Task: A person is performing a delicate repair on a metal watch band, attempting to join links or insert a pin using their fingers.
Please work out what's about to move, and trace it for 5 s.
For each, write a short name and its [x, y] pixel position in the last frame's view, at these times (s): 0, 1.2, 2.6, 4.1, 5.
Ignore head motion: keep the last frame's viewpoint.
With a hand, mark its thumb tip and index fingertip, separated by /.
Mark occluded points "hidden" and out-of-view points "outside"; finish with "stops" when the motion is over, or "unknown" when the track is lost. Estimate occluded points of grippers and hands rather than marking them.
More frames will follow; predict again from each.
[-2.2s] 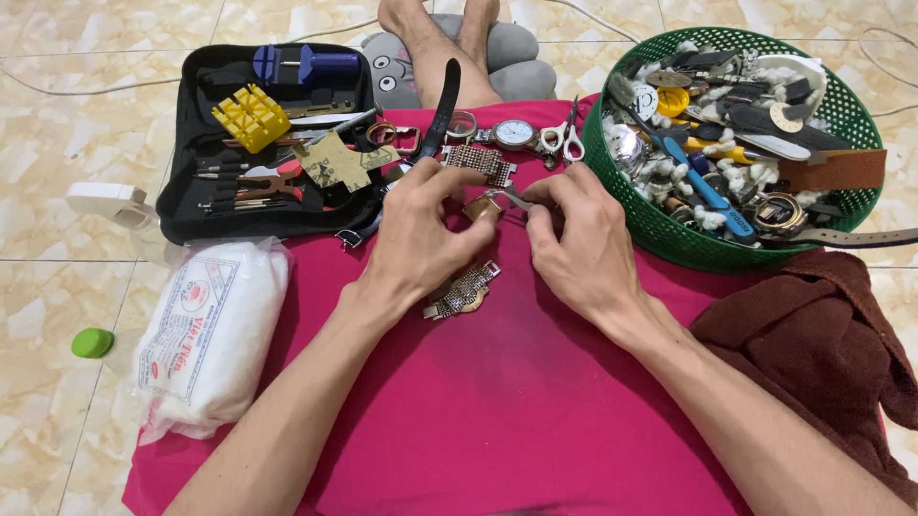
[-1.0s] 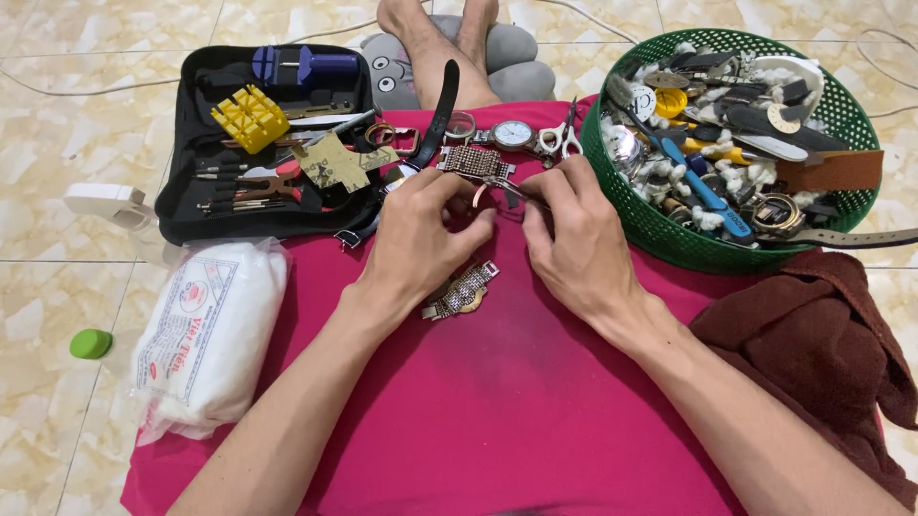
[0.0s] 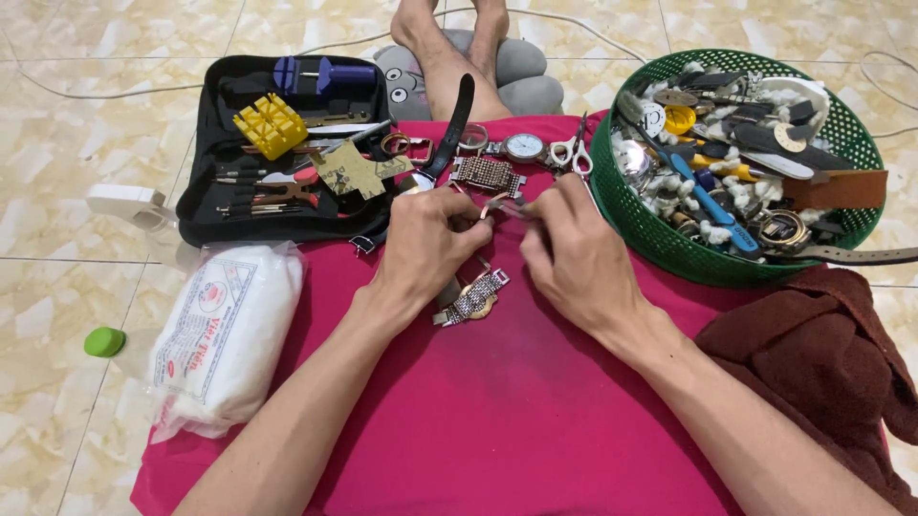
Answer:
small rectangular rose-gold watch dial: [486, 209] [482, 211] [479, 203] [499, 207] [507, 212]
metal tweezers: [516, 212] [506, 215] [530, 187] hidden hidden
left hand: [487, 226]/[485, 222] [485, 226]/[482, 217] [455, 191]/[476, 184] [501, 219]/[501, 189] [509, 232]/[512, 198]
right hand: [533, 228]/[531, 218] [522, 228]/[519, 219] [518, 216]/[523, 214] [526, 210]/[517, 199] [522, 204]/[513, 195]

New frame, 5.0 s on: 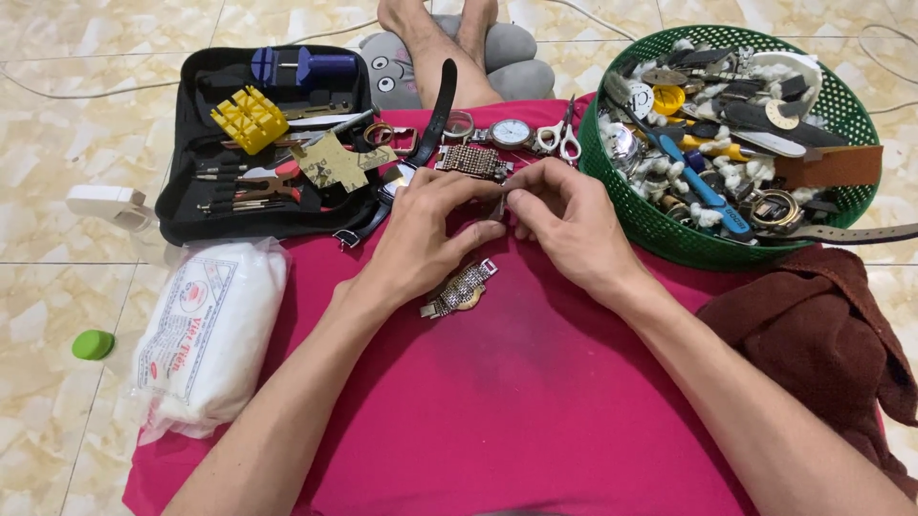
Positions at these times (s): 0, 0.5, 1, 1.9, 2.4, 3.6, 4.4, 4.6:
right hand: [515, 199]/[506, 189] [514, 207]/[509, 187] [516, 215]/[517, 196] [524, 208]/[524, 192] stops

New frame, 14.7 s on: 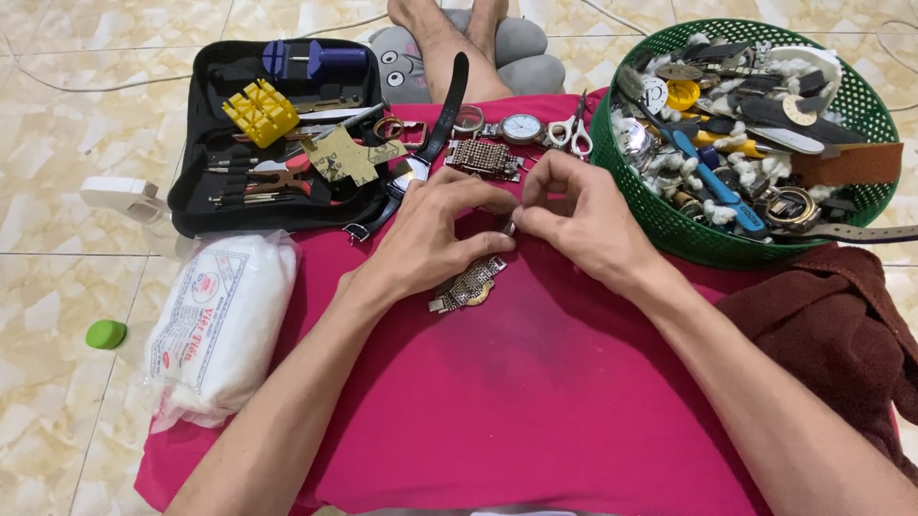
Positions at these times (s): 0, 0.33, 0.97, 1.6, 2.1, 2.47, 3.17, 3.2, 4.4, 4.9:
left hand: [510, 244]/[522, 205] [505, 233]/[513, 197] [503, 223]/[515, 187] [498, 227]/[510, 189] [499, 230]/[510, 192] stops
right hand: [521, 218]/[526, 200] [525, 213]/[529, 196] [521, 211]/[513, 199] [508, 218]/[501, 210] [509, 221]/[500, 213] [508, 221]/[499, 216] [510, 219]/[503, 214] [507, 223]/[500, 218] [515, 210]/[508, 204] [514, 212]/[507, 205]

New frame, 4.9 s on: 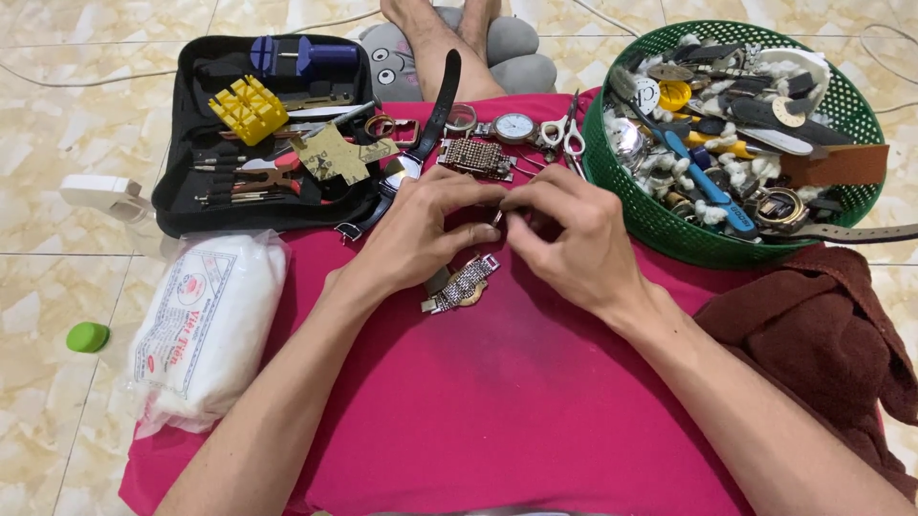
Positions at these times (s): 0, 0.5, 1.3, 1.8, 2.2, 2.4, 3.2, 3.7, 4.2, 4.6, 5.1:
left hand: [493, 234]/[512, 194] [494, 235]/[512, 194] [494, 235]/[513, 200] [490, 236]/[511, 200] [495, 236]/[511, 195] [494, 238]/[512, 199] [496, 235]/[513, 198] [498, 234]/[515, 196] [502, 228]/[511, 181] [505, 226]/[507, 178] [460, 188]/[486, 181]
right hand: [512, 211]/[505, 205] [513, 212]/[507, 209] [509, 223]/[502, 221] [506, 231]/[502, 228] [515, 211]/[506, 209] [509, 220]/[502, 217] [514, 210]/[507, 206] [516, 209]/[509, 204] [533, 196]/[523, 191] [529, 201]/[518, 197] [520, 210]/[509, 206]

